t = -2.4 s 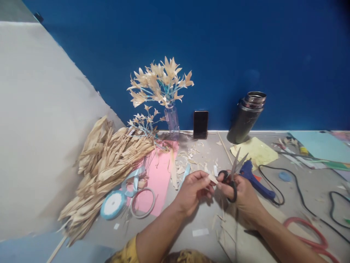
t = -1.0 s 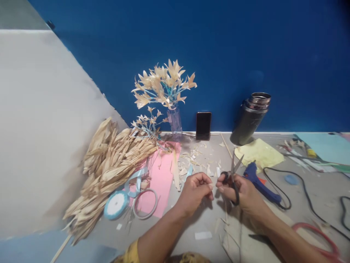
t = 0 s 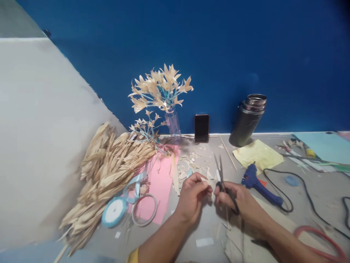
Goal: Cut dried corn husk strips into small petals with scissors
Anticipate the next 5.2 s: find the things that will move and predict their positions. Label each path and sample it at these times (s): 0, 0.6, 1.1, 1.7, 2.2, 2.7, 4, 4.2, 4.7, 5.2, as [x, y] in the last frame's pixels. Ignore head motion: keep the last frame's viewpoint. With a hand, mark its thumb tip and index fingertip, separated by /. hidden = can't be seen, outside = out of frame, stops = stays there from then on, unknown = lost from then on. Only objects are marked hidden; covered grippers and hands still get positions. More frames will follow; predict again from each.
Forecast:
black-handled scissors: [223, 186] [213, 196] [214, 197] [225, 187] [235, 184] [217, 193] [222, 187] [233, 182] [235, 183] [240, 181]
small corn husk petal: [212, 190] [207, 192] [207, 194] [209, 192] [217, 189] [211, 190] [210, 191] [215, 192] [218, 192] [219, 188]
left hand: [210, 183]/[207, 185] [204, 180]/[202, 182] [203, 181]/[201, 183] [209, 186]/[205, 188] [220, 192]/[215, 193] [209, 186]/[207, 189] [209, 185]/[206, 188] [216, 189]/[212, 192] [217, 187]/[213, 192] [218, 184]/[214, 188]
right hand: [213, 195]/[218, 199] [209, 213]/[220, 218] [213, 214]/[221, 219] [214, 197]/[217, 197] [219, 191]/[221, 189] [212, 205]/[220, 213] [212, 200]/[219, 203] [216, 192]/[220, 187] [219, 194]/[221, 187] [226, 192]/[225, 188]

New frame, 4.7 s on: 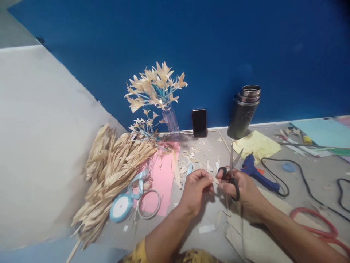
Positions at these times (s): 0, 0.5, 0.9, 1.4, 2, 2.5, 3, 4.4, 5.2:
black-handled scissors: [231, 172] [235, 170] [237, 167] [235, 167] [255, 149] [256, 150] [243, 155] [236, 182] [265, 168]
small corn husk petal: [215, 182] [217, 178] [222, 179] [220, 178] [218, 140] stops
pale corn husk strip: hidden hidden hidden hidden [209, 177] [209, 177] [209, 177] [221, 189] [223, 169]
left hand: [214, 177]/[211, 182] [214, 174]/[211, 179] [222, 176]/[218, 180] [219, 176]/[214, 183] [218, 136]/[217, 138] [187, 142]/[189, 151] [197, 181]/[195, 186] [215, 189]/[218, 198] [203, 172]/[207, 171]
right hand: [216, 183]/[218, 177] [222, 180]/[222, 178] [221, 177]/[223, 176] [218, 176]/[221, 176] [239, 153]/[240, 157] [239, 157]/[240, 158] [229, 163]/[233, 163] [229, 183]/[229, 184] [243, 164]/[245, 165]

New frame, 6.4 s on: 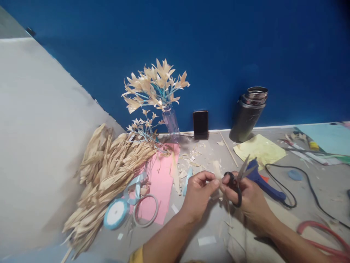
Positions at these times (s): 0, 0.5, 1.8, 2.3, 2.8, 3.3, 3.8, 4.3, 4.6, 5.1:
black-handled scissors: [237, 181] [222, 193] [221, 199] [237, 175] [235, 176] [239, 177] stops
pale corn husk strip: [218, 175] [203, 180] [205, 184] [220, 192] [220, 194] [219, 192] [221, 195] [219, 193] [220, 191] [218, 190]
left hand: [221, 181]/[217, 183] [206, 185]/[201, 188] [209, 182]/[208, 186] [224, 194]/[219, 197] [226, 199]/[219, 198] [226, 197]/[219, 198] [223, 197]/[221, 197] [224, 197]/[219, 196] [225, 204]/[220, 194] [224, 198]/[219, 195]
right hand: [221, 187]/[225, 185] [222, 210]/[225, 208] [224, 206]/[233, 211] [226, 190]/[225, 180] [223, 195]/[223, 185] [222, 189]/[225, 183] [223, 193]/[226, 188] [222, 193]/[225, 188] [222, 187]/[226, 185] [221, 190]/[224, 186]

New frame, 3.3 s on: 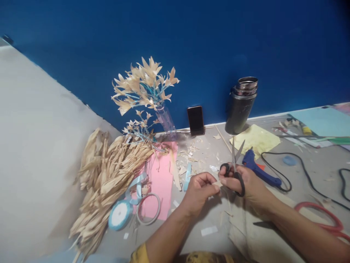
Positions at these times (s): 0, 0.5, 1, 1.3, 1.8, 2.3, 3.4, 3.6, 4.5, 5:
black-handled scissors: [234, 167] [234, 168] [234, 169] [234, 165] [233, 168] [233, 169] [235, 171] [237, 174] [214, 185] [211, 188]
pale corn husk strip: [217, 184] [219, 187] [217, 185] [217, 183] [216, 183] [219, 189] [215, 192] [216, 190] [201, 173] [201, 174]
left hand: [222, 187]/[216, 189] [219, 188]/[218, 188] [220, 187]/[216, 188] [221, 194]/[217, 185] [220, 189]/[216, 186] [223, 193]/[218, 193] [217, 195]/[212, 196] [219, 195]/[215, 193] [203, 176]/[200, 179] [204, 177]/[200, 179]
right hand: [218, 180]/[221, 174] [219, 184]/[222, 179] [218, 184]/[221, 179] [218, 179]/[222, 176] [217, 181]/[221, 177] [219, 187]/[222, 181] [219, 189]/[221, 183] [218, 189]/[221, 182] [208, 198]/[216, 203] [207, 203]/[220, 211]

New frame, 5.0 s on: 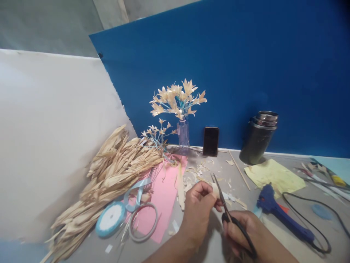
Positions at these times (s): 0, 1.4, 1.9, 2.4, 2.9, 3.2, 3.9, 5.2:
black-handled scissors: [225, 209] [253, 205] [231, 218] [230, 223] [233, 222] [232, 220] [252, 198] [226, 214]
pale corn husk strip: [215, 190] [232, 212] [213, 197] [210, 195] [210, 191] [210, 189] [225, 204] [215, 195]
left hand: [218, 194]/[214, 195] [230, 208]/[226, 211] [210, 194]/[205, 194] [211, 194]/[206, 195] [213, 192]/[207, 194] [214, 191]/[208, 194] [222, 197]/[219, 203] [217, 198]/[213, 202]
right hand: [221, 224]/[233, 245] [231, 209]/[235, 211] [231, 244]/[235, 254] [228, 251]/[244, 261] [231, 247]/[252, 253] [231, 241]/[252, 245] [233, 210]/[234, 206] [217, 235]/[233, 246]

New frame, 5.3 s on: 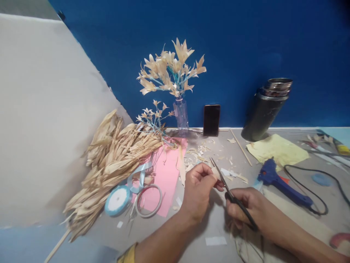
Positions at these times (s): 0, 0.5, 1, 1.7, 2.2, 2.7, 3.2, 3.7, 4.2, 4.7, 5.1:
black-handled scissors: [228, 191] [229, 192] [254, 177] [263, 165] [256, 166] [254, 165] [252, 173] [266, 167] [264, 174] [262, 171] [231, 184]
pale corn husk strip: [217, 174] [216, 174] [234, 196] [231, 205] [233, 203] [236, 201] [240, 199] [236, 183] [238, 189] [234, 184] [222, 174]
left hand: [218, 178]/[214, 180] [218, 177]/[214, 180] [233, 198]/[230, 193] [225, 205]/[225, 208] [237, 212]/[229, 207] [228, 202]/[229, 205] [240, 196]/[234, 200] [239, 186]/[231, 190] [238, 190]/[230, 193] [232, 184]/[226, 187] [220, 169]/[216, 176]
right hand: [219, 210]/[236, 218] [222, 211]/[239, 221] [233, 187]/[235, 183] [243, 171]/[248, 174] [239, 177]/[245, 178] [240, 178]/[244, 179] [240, 189]/[241, 185] [244, 175]/[244, 179] [240, 183]/[242, 182] [239, 181]/[240, 181] [225, 198]/[224, 206]

